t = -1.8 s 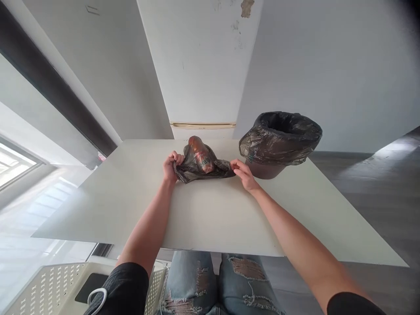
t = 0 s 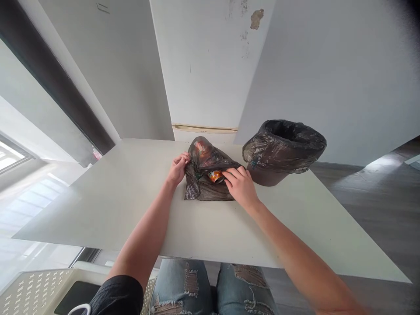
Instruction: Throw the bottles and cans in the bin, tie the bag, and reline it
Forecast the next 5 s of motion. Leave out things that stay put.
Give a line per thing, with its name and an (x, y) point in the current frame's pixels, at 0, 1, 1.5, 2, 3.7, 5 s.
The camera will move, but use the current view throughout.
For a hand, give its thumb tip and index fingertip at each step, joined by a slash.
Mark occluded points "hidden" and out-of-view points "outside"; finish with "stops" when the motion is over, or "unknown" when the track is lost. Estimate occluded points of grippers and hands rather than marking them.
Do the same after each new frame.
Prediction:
black plastic bag: (209, 173) (212, 175) (214, 175) hidden (220, 174) (222, 171)
orange soda can: (217, 177) (151, 183) (135, 188) stops
orange soda can: (202, 151) (202, 151) (202, 151) (202, 151) (163, 161) (158, 163)
right hand: (227, 178)/(222, 174) (165, 165)/(161, 168) (142, 174)/(138, 177) (179, 187)/(182, 191) (159, 157)/(159, 148) (172, 190)/(179, 197)

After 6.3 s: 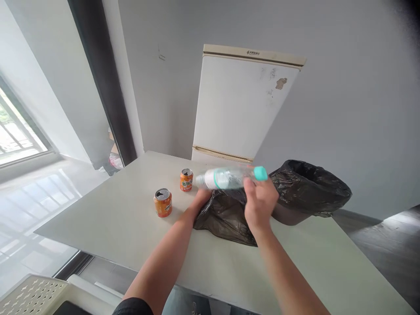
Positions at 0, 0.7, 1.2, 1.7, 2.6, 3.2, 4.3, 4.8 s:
clear plastic bottle with teal cap: (228, 179) (164, 170) (165, 167) stops
clear plastic bottle with teal cap: hidden hidden hidden hidden hidden hidden (247, 198) (262, 202)
right hand: (247, 180)/(242, 170) (162, 159)/(166, 155) (167, 155)/(173, 151) (181, 188)/(183, 180) (200, 211)/(200, 215) (242, 200)/(238, 190) (242, 197)/(247, 192) (285, 198)/(287, 180)

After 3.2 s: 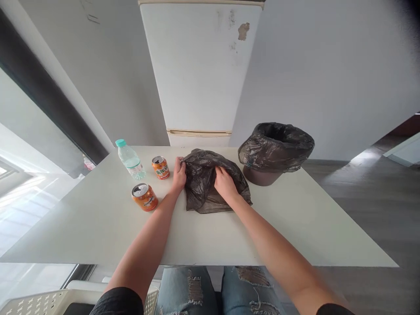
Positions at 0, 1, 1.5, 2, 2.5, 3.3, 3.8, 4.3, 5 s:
black plastic bag: (210, 182) (214, 181) (212, 183) (222, 185) (222, 185) (221, 186) (221, 187) (223, 185) (214, 192)
clear plastic bottle with teal cap: hidden (223, 173) (226, 175) (97, 180) (105, 192) (102, 189) (99, 190) (103, 191) (103, 191)
left hand: (185, 160)/(185, 163) (193, 165)/(193, 162) (192, 171)/(195, 167) (193, 172)/(196, 168) (192, 173)/(197, 169) (191, 173)/(197, 168) (192, 173)/(197, 168) (190, 171)/(195, 165) (191, 168)/(193, 157)
right hand: (219, 175)/(215, 167) (217, 173)/(222, 166) (243, 166)/(246, 147) (88, 174)/(87, 152) (93, 183)/(94, 165) (95, 187)/(98, 173) (94, 189)/(103, 178) (171, 188)/(168, 188) (246, 218)/(247, 213)

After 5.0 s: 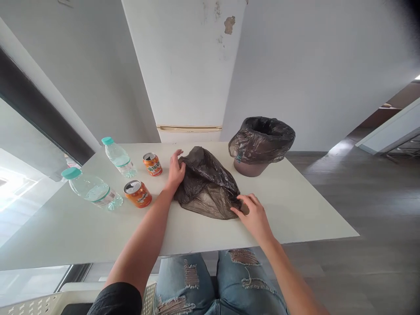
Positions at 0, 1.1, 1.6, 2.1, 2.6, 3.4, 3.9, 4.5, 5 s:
black plastic bag: (207, 185) (201, 214) (196, 217) (217, 215) (223, 217) (209, 200) (201, 197) (200, 194) (206, 195)
left hand: (183, 163)/(185, 152) (165, 190)/(162, 190) (168, 190)/(161, 191) (169, 192)/(167, 184) (200, 221)/(205, 204) (186, 179)/(185, 177) (258, 204)/(246, 183) (244, 200)/(233, 181) (203, 187)/(195, 175)
right hand: (237, 206)/(237, 202) (243, 279)/(242, 277) (224, 181)/(223, 177) (255, 187)/(257, 190) (260, 182)/(262, 188) (257, 187)/(254, 185) (254, 191)/(252, 190) stops

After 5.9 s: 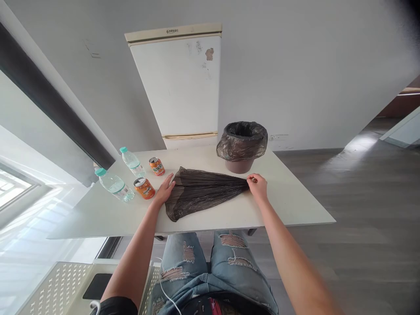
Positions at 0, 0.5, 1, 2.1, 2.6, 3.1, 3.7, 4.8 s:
left hand: (175, 181)/(174, 174) (175, 181)/(177, 178) (175, 182)/(177, 180) (178, 199)/(179, 201) stops
right hand: (249, 180)/(247, 180) (245, 180)/(242, 182) (247, 179)/(245, 180) (236, 186)/(234, 190) stops

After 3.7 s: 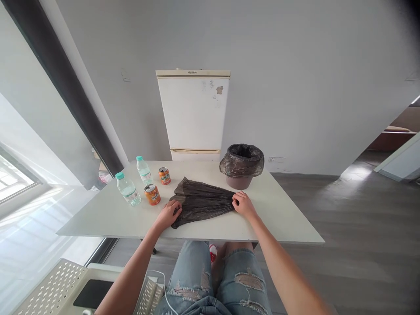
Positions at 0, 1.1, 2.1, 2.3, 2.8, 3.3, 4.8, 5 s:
black plastic bag: (200, 201) (202, 200) (212, 211) (209, 210) (212, 207) (209, 206) (224, 209) (235, 209)
left hand: (181, 208)/(181, 209) (180, 207)/(180, 209) (178, 216)/(181, 215) (183, 200)/(185, 198) (184, 190)/(188, 184) (230, 222)/(230, 204) (200, 212)/(202, 202) (200, 213)/(203, 203)
right hand: (236, 200)/(235, 204) (238, 199)/(234, 201) (247, 228)/(245, 230) (247, 215)/(248, 218) (241, 206)/(243, 205) (233, 214)/(231, 203) (258, 202)/(255, 200) (268, 201)/(266, 197)

